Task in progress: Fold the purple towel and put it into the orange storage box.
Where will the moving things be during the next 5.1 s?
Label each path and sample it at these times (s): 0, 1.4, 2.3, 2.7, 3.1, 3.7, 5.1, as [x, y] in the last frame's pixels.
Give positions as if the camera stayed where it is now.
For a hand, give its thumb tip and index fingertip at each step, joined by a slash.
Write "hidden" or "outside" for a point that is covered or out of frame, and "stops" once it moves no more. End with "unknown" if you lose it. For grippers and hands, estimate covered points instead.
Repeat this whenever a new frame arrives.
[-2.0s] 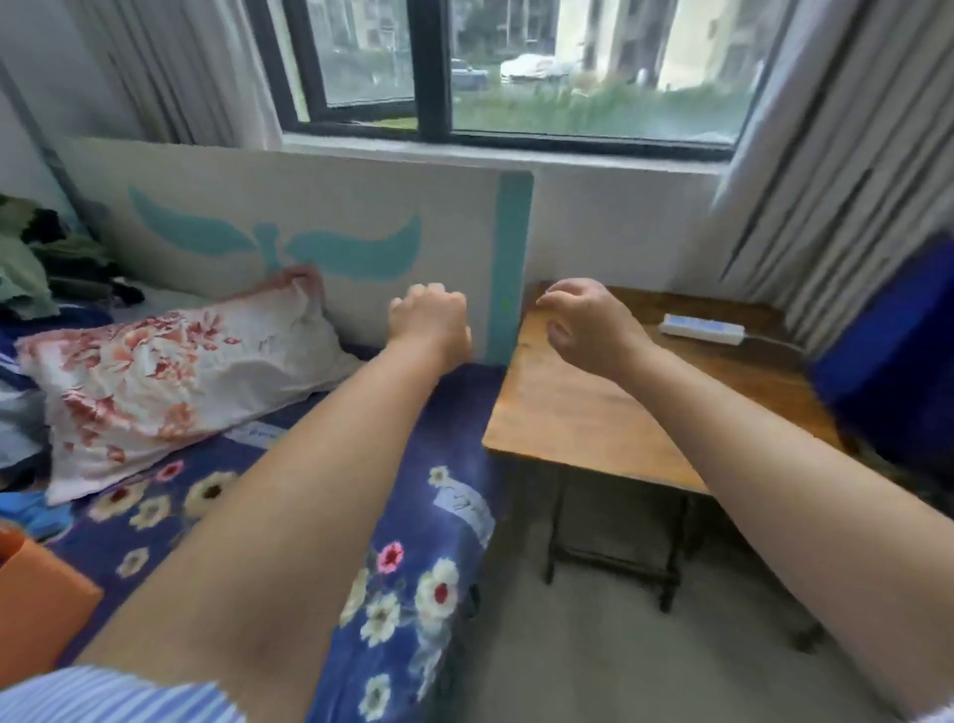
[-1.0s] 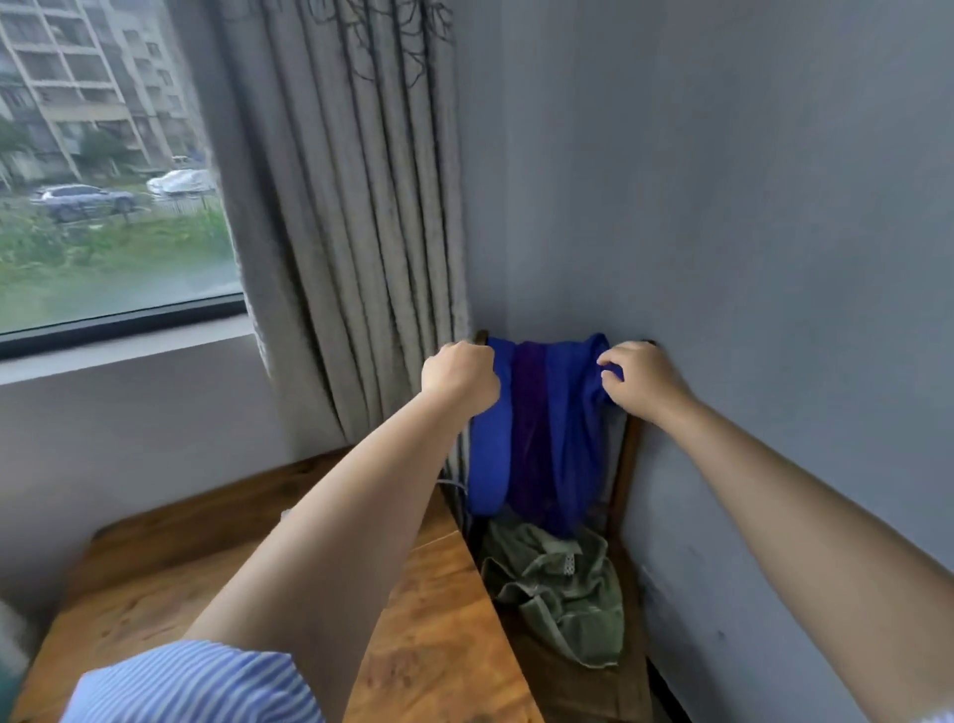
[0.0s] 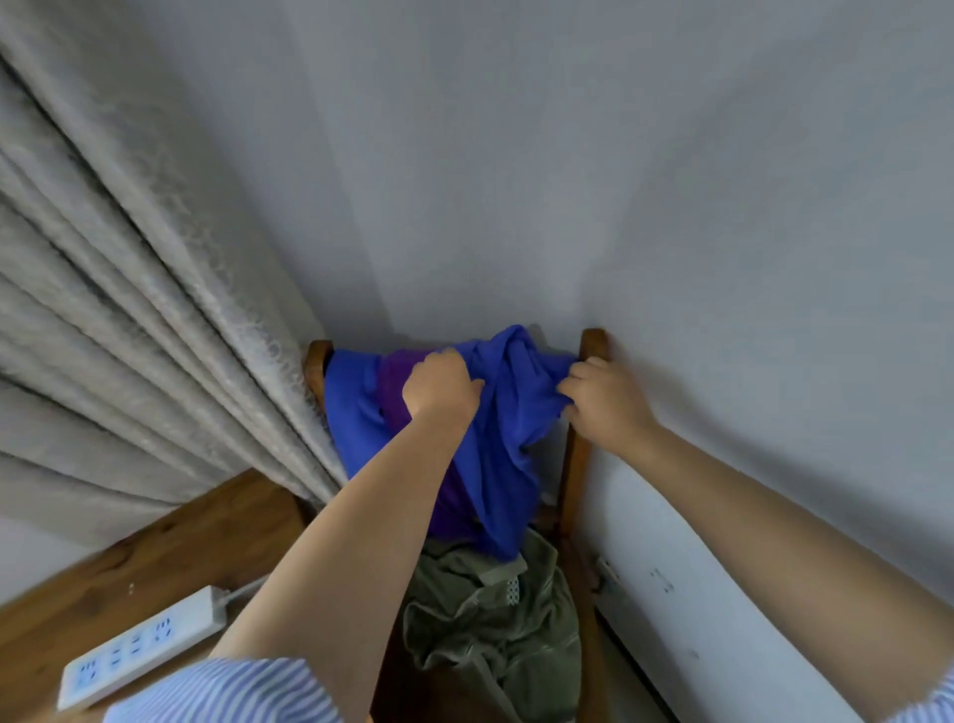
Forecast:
blue-purple towel with white tag: [507, 425] hidden outside outside outside outside outside

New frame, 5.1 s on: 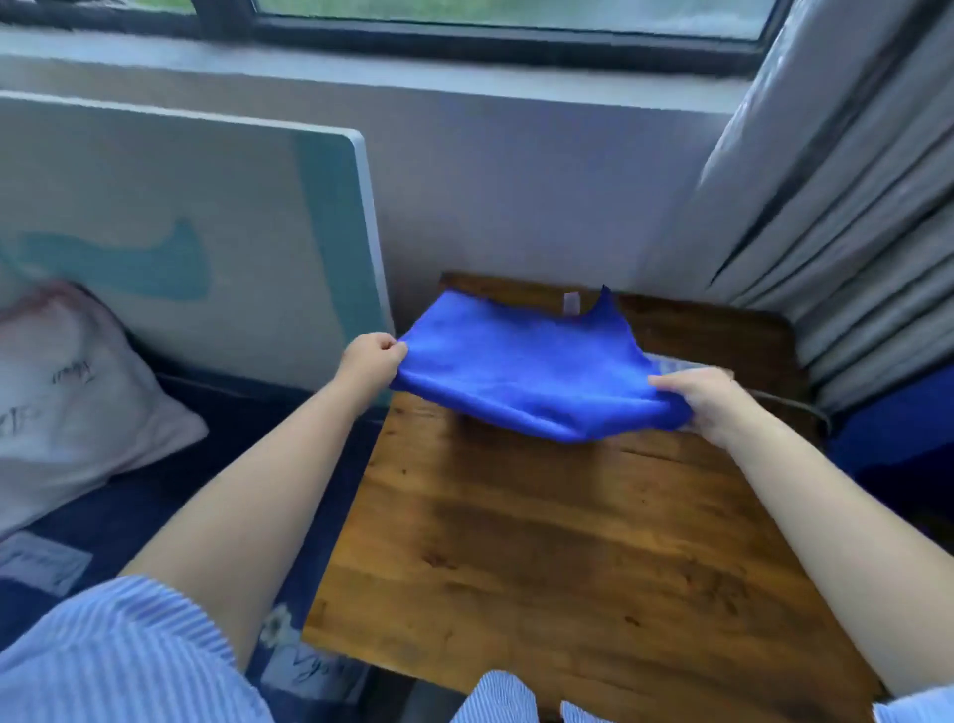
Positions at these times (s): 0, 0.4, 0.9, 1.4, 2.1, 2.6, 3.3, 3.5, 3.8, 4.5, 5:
blue-purple towel with white tag: [534, 370] [530, 472] [528, 527] [536, 528] [538, 522] [525, 541] [518, 536] [522, 527] [523, 510] stops
left hand: [397, 347]/[397, 364] [407, 533]/[403, 549] [390, 615]/[387, 629] [453, 450]/[449, 452] [476, 401]/[471, 405] [418, 473]/[420, 481] [470, 431]/[467, 437] [449, 410]/[448, 412] [444, 396]/[432, 399] [435, 389]/[426, 394] [426, 387]/[426, 385]
right hand: [648, 385]/[655, 388] [647, 535]/[644, 539] [667, 644]/[664, 654] [636, 449]/[631, 436] [622, 426]/[615, 426] [595, 499]/[583, 509] [537, 445]/[525, 453] [578, 429]/[567, 437] [602, 410]/[594, 412] [591, 412]/[590, 418] [600, 407]/[607, 409]

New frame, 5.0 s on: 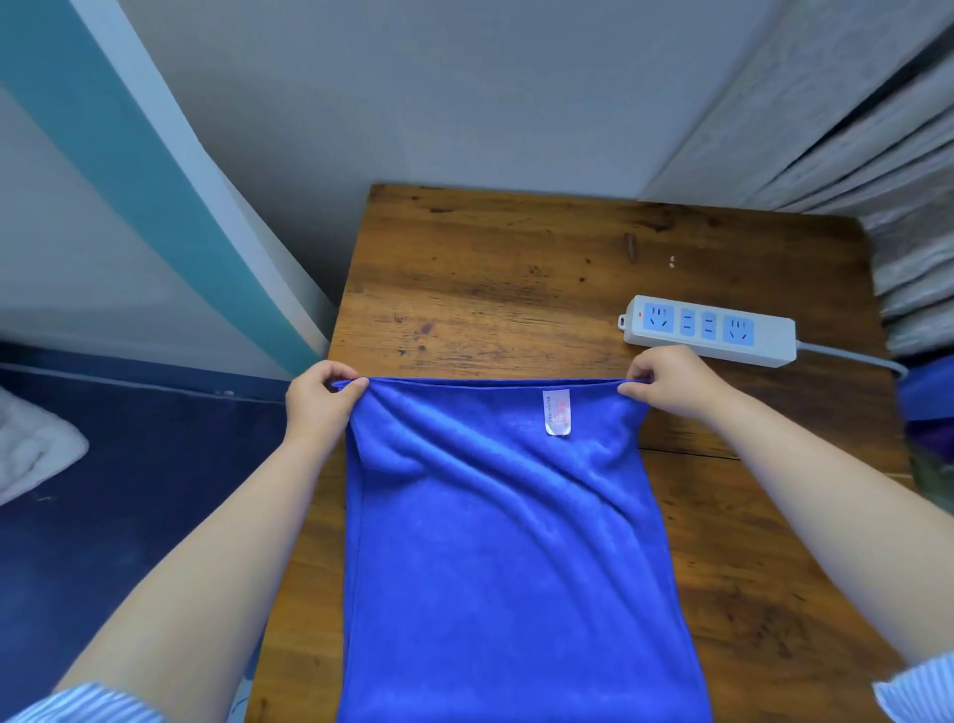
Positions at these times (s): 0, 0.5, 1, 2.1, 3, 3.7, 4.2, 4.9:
blue-purple towel with white tag: [514, 552] [514, 569] [519, 620] [691, 693] outside [614, 436] [532, 566] [533, 580]
left hand: [360, 378]/[359, 376] [359, 411]/[351, 414] [305, 488]/[345, 456] [327, 587]/[347, 521] outside outside outside [416, 600]/[409, 585]
right hand: [615, 386]/[626, 391] [642, 393]/[647, 404] [748, 479]/[751, 479] outside outside outside outside [643, 626]/[635, 613]

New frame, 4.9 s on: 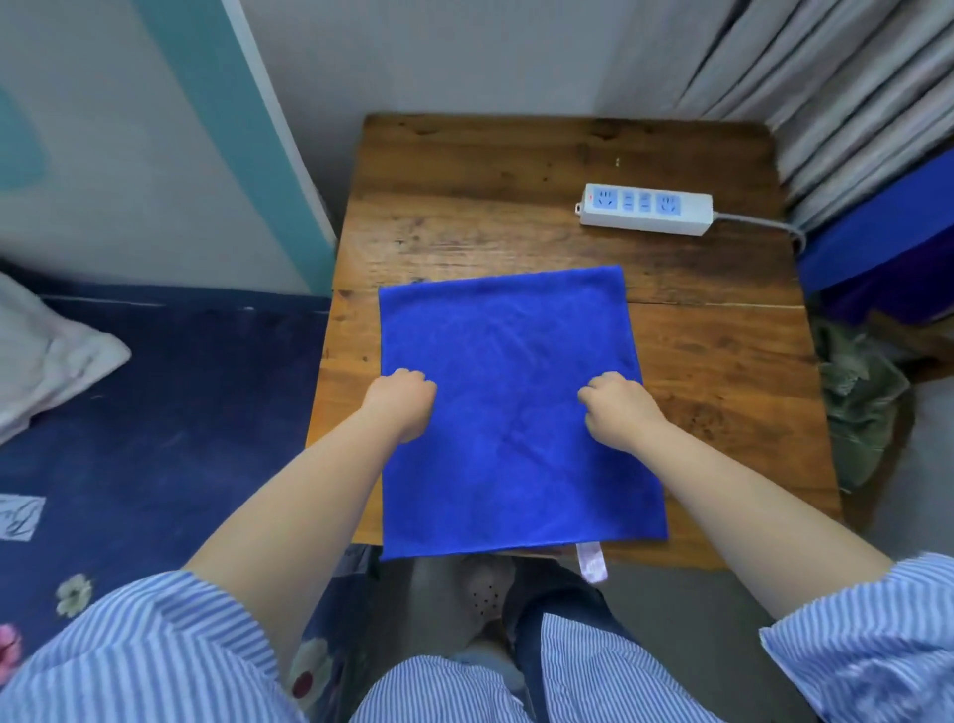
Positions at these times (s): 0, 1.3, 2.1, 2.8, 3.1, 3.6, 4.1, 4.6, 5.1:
blue-purple towel with white tag: [516, 413] [516, 413] [510, 381] [508, 380] [508, 380] [508, 380] [508, 387] [509, 425] [514, 440]
left hand: [424, 396]/[418, 394] [414, 302]/[394, 273] [403, 261]/[404, 247] [464, 291]/[449, 258] [477, 376]/[467, 340] [457, 560]/[454, 517] [417, 552]/[439, 540] [412, 510]/[411, 524] [389, 418]/[392, 427]
right hand: [595, 401]/[591, 402] [582, 287]/[593, 260] [578, 247]/[570, 238] [532, 272]/[532, 243] [570, 349]/[569, 329] [617, 546]/[602, 500] [633, 511]/[613, 500] [619, 485]/[628, 497] [639, 408]/[620, 418]

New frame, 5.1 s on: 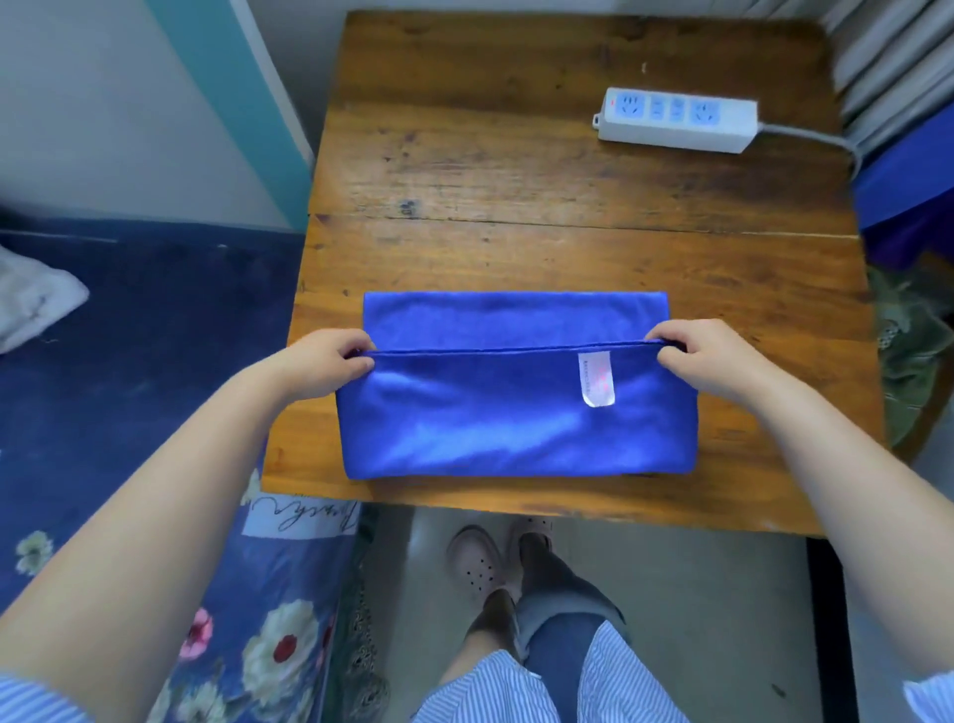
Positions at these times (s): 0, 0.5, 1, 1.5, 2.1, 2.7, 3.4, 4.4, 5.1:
blue-purple towel with white tag: [517, 388] [519, 370] [516, 370] [516, 370] [516, 370] [516, 370] [516, 370] [516, 365] [525, 312]
left hand: [370, 359]/[374, 370] [370, 288]/[372, 305] [391, 288]/[372, 270] [491, 342]/[471, 294] [400, 330]/[368, 289] [470, 404]/[448, 358] [485, 381]/[473, 332] [536, 354]/[507, 304] [481, 275]/[489, 272]
right hand: [667, 350]/[643, 362] [653, 293]/[637, 293] [637, 291]/[629, 267] [529, 341]/[526, 300] [618, 331]/[643, 292] [524, 414]/[529, 370] [638, 365]/[651, 330] [657, 367]/[660, 376] [609, 296]/[598, 286]

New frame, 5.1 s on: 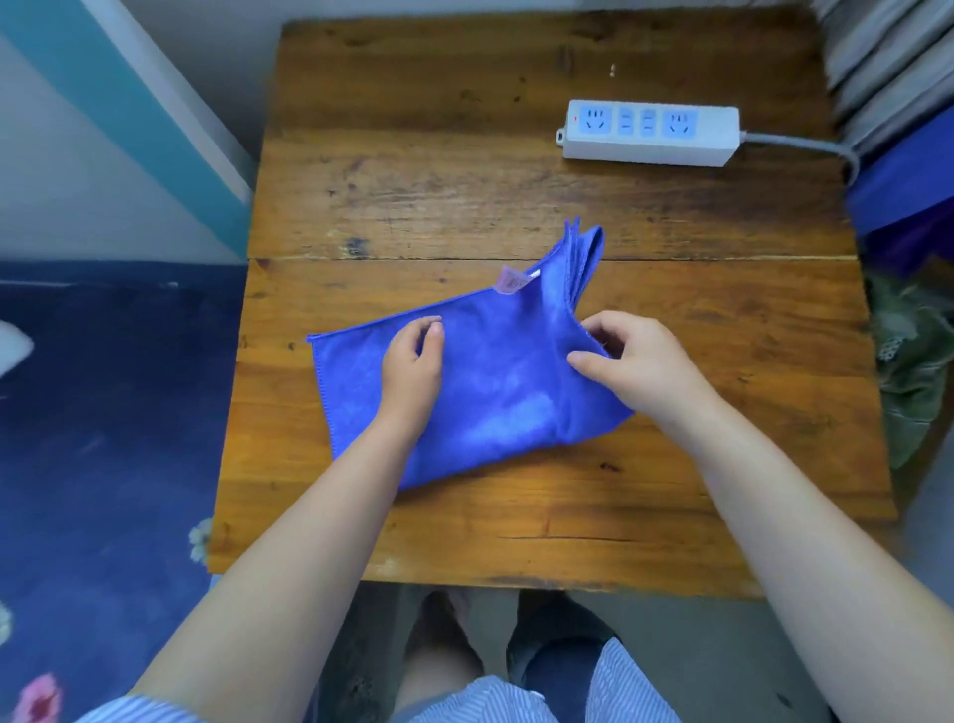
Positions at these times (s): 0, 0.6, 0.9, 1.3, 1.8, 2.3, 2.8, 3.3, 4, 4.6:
blue-purple towel with white tag: [477, 373] [419, 389] [420, 391] [407, 394] [414, 388] [403, 381] [403, 381] [403, 381] [404, 384] [383, 552]
left hand: [432, 326]/[443, 319] [374, 315]/[367, 305] [370, 325]/[361, 316] [341, 325]/[331, 327] [315, 337]/[309, 310] [391, 412]/[366, 361] [390, 413]/[360, 362] [398, 474]/[381, 441] [386, 524]/[377, 474] [287, 686]/[285, 654]
right hand: [569, 354]/[557, 342] [405, 415]/[400, 401] [385, 449]/[388, 422] [390, 503]/[390, 491] [364, 538]/[360, 493] [408, 347]/[412, 299] [434, 426]/[440, 376] [539, 491]/[514, 438] [486, 432]/[466, 415] [471, 567]/[433, 573]

